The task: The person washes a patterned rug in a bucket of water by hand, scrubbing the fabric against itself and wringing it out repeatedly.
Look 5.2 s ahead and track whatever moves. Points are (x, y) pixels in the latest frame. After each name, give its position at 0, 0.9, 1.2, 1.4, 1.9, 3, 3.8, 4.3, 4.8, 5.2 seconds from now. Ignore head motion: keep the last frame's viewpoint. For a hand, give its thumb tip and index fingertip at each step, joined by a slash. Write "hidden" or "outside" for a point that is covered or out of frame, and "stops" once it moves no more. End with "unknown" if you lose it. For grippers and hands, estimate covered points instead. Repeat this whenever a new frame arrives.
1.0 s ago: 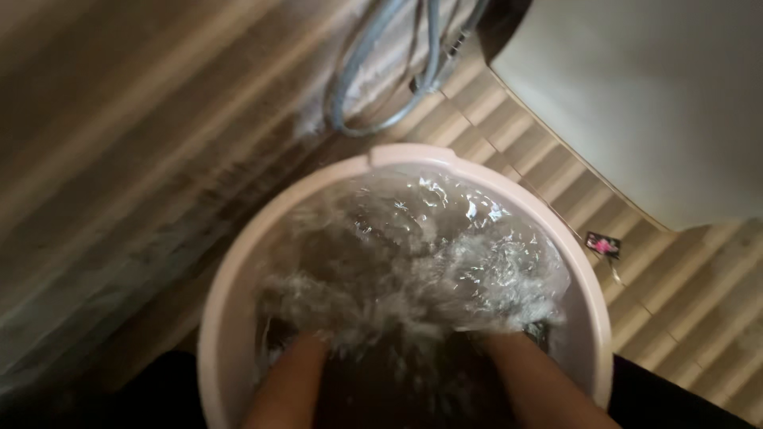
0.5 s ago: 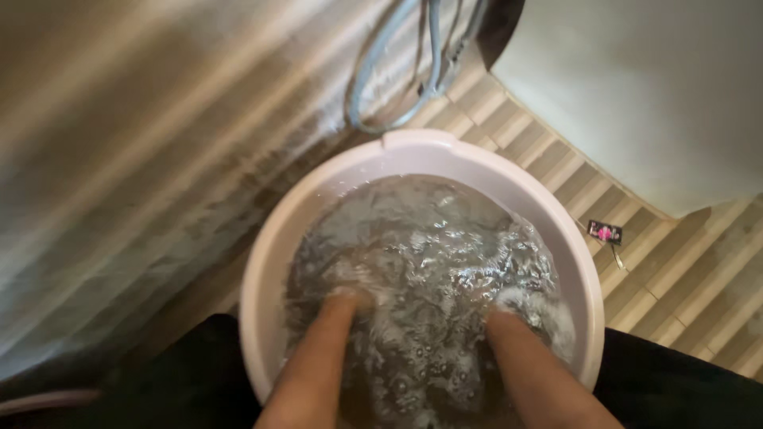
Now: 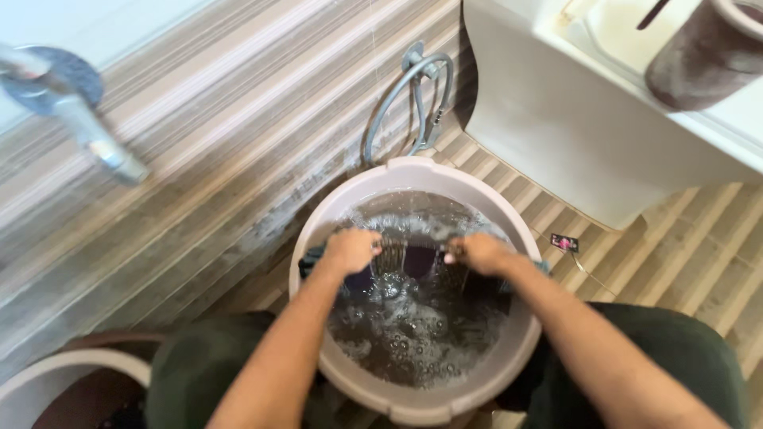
dark striped patterned woven rug: (417, 262) (431, 245) (448, 252) (445, 250) (455, 222) stops
left hand: (379, 251)/(378, 247) (389, 216)/(385, 201) (406, 284)/(404, 273) (401, 268)/(403, 266) (435, 213)/(448, 209) (436, 211)/(442, 204) (422, 199)/(431, 200) (392, 189)/(384, 180) (418, 203)/(404, 181) (414, 195)/(398, 178)
right hand: (452, 258)/(453, 256) (470, 203)/(479, 195) (487, 113)/(453, 141) (481, 115)/(432, 151) (488, 111)/(411, 148) (461, 128)/(388, 160) (427, 217)/(407, 171) (483, 151)/(486, 146) (468, 185)/(446, 167) (465, 187)/(445, 172)

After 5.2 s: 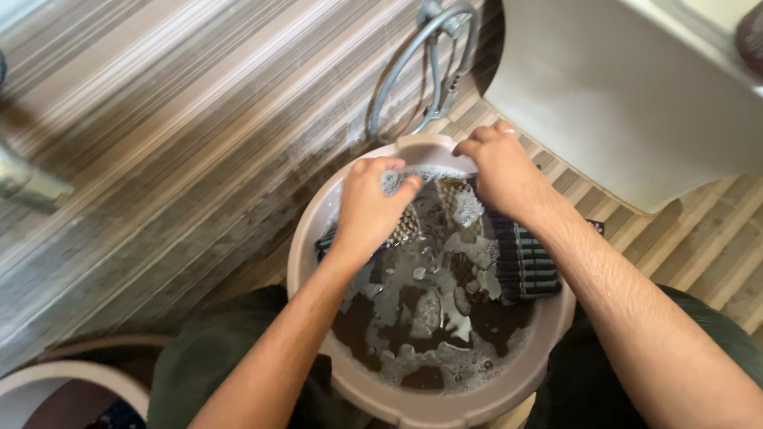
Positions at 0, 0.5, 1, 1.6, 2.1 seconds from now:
left hand: (423, 180)/(403, 158) (499, 318)/(506, 307) (496, 309)/(507, 281) (406, 174)/(406, 171) (405, 165)/(410, 160)
right hand: (481, 168)/(458, 150) (463, 187)/(461, 159) (460, 195)/(459, 169) (412, 267)/(407, 252) (414, 249)/(414, 236)

